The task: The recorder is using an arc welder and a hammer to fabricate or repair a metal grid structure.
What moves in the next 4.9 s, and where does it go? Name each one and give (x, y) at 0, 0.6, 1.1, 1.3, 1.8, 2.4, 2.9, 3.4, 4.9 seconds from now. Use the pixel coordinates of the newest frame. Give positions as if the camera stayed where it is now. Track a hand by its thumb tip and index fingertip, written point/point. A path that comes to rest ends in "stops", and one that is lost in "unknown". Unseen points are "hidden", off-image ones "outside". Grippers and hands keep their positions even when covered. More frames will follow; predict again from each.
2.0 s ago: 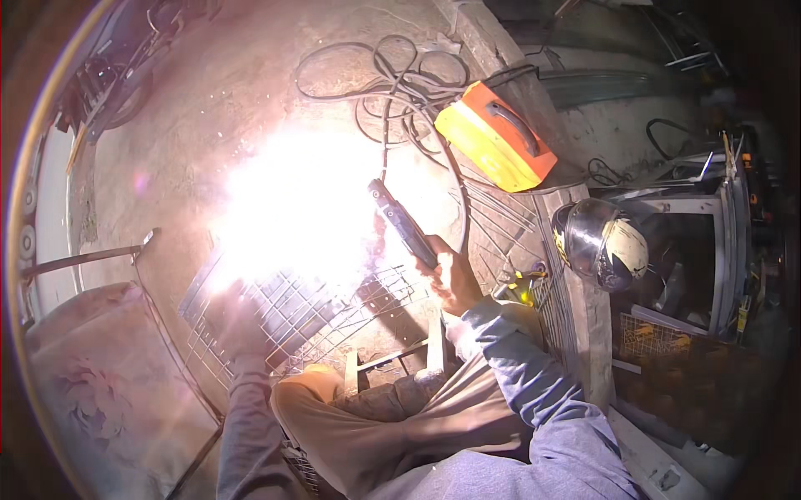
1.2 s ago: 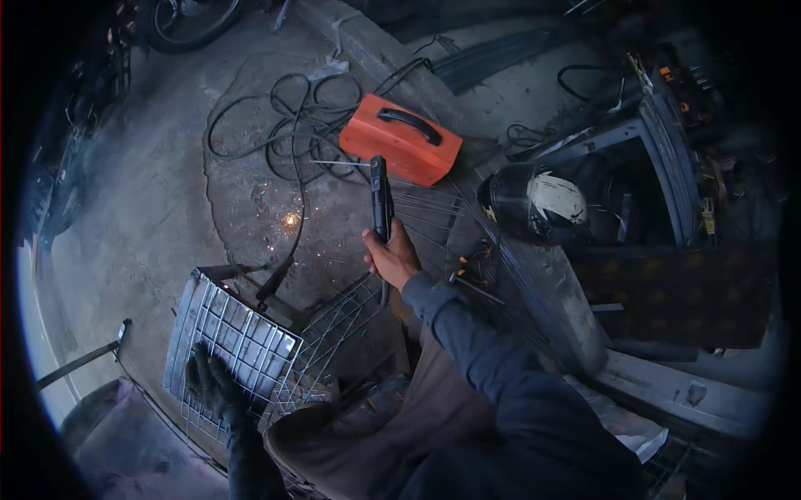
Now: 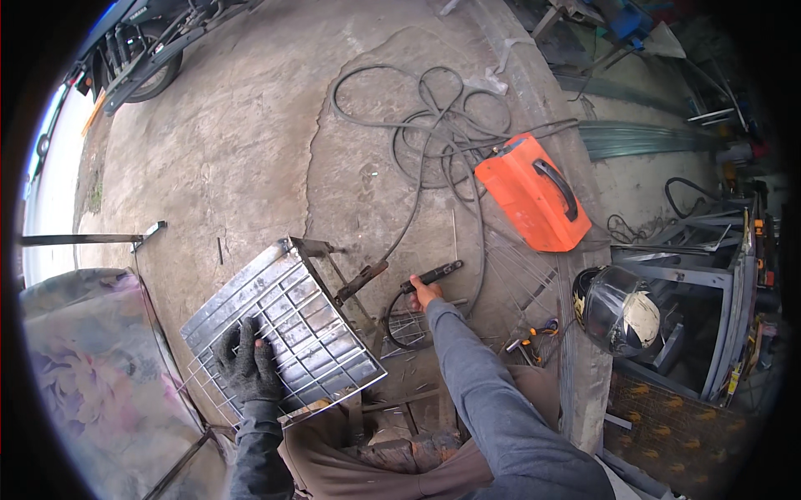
black electrode holder with welding rod: (433, 275) (422, 274) (422, 274) (422, 274) (422, 274) (422, 274) (425, 277) (463, 268) (455, 306)
right hand: (410, 273)/(411, 288) (511, 170)/(516, 167) (491, 159)/(498, 148) (492, 158)/(502, 147) (492, 158)/(502, 148) (489, 165)/(496, 147) (417, 268)/(413, 286) (459, 281)/(460, 290) (441, 325)/(444, 329)

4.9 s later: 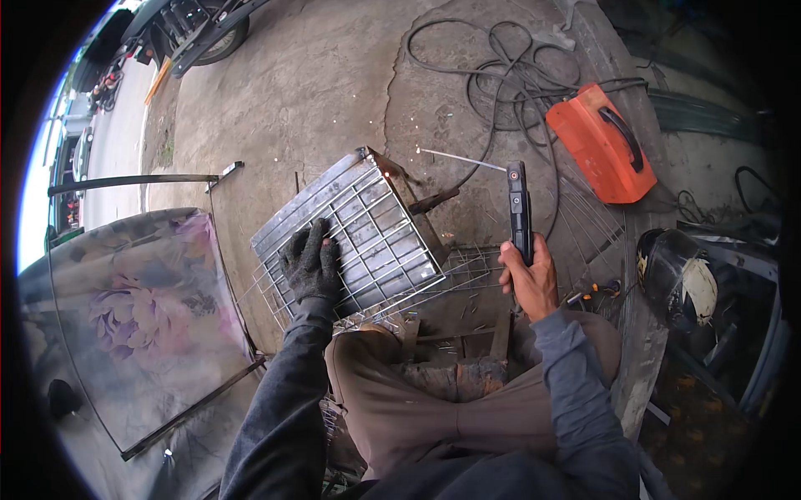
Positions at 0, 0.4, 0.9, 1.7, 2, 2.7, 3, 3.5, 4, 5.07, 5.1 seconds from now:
black electrode holder with welding rod: (519, 212) (513, 209) (498, 212) (500, 215) (501, 212) (495, 212) stops
right hand: (506, 237)/(509, 246) (503, 235)/(506, 256) (496, 240)/(501, 257) (504, 241)/(509, 251) (503, 238)/(506, 254) (494, 244)/(498, 256) (495, 244)/(498, 256) (498, 242)/(501, 255) (495, 246)/(499, 257) stops

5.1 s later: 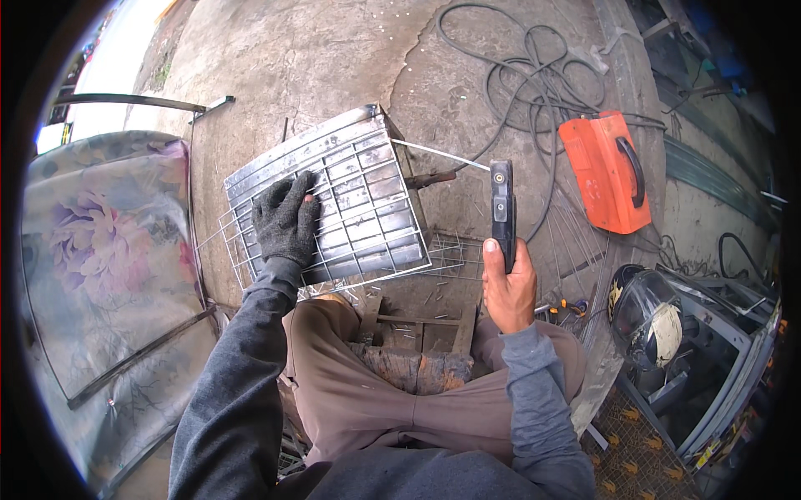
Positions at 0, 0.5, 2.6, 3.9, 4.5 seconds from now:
right hand: (487, 244)/(488, 252) (490, 245)/(485, 245) (494, 247)/(502, 243) (479, 252)/(491, 243) (488, 252)/(499, 245)

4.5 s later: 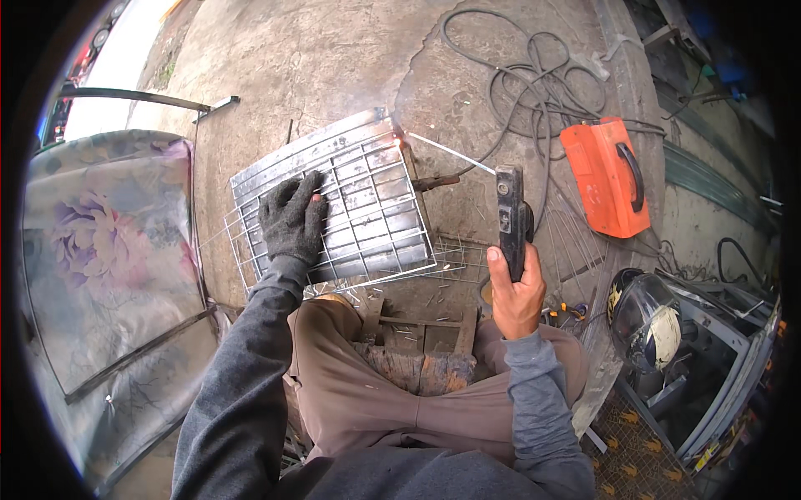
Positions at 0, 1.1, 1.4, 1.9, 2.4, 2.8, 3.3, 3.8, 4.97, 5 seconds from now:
black electrode holder with welding rod: (512, 220) (544, 293) (550, 242) (527, 250) (496, 247) (482, 236) (471, 246) (471, 246) (448, 242) (448, 242)
left hand: (320, 202)/(314, 178) (317, 199)/(303, 178) (310, 180)/(300, 177) (308, 185)/(302, 188) (302, 188)/(294, 190) (295, 198)/(289, 193) (297, 216)/(274, 197) (292, 215)/(273, 195) stops
right hand: (492, 252)/(502, 246) (515, 338)/(528, 313) (522, 299)/(543, 280) (505, 285)/(521, 283) (477, 286)/(503, 254) (471, 279)/(494, 245) (466, 287)/(488, 253) (463, 288)/(487, 252) (449, 279)/(472, 242) (448, 279)/(471, 241)

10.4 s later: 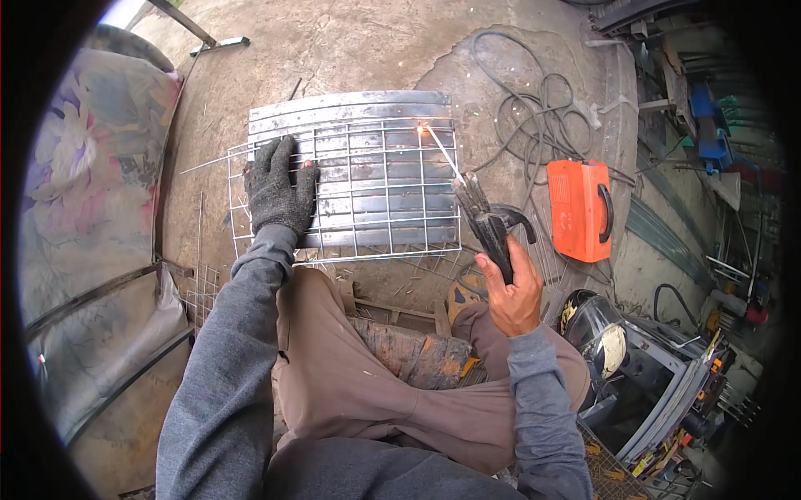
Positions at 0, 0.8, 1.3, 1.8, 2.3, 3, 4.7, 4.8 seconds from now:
black electrode holder with welding rod: (487, 227) (461, 227) (454, 226) hidden hidden (455, 225) stops
right hand: (481, 259)/(499, 231) (460, 259)/(481, 228) (454, 258)/(475, 229) unknown

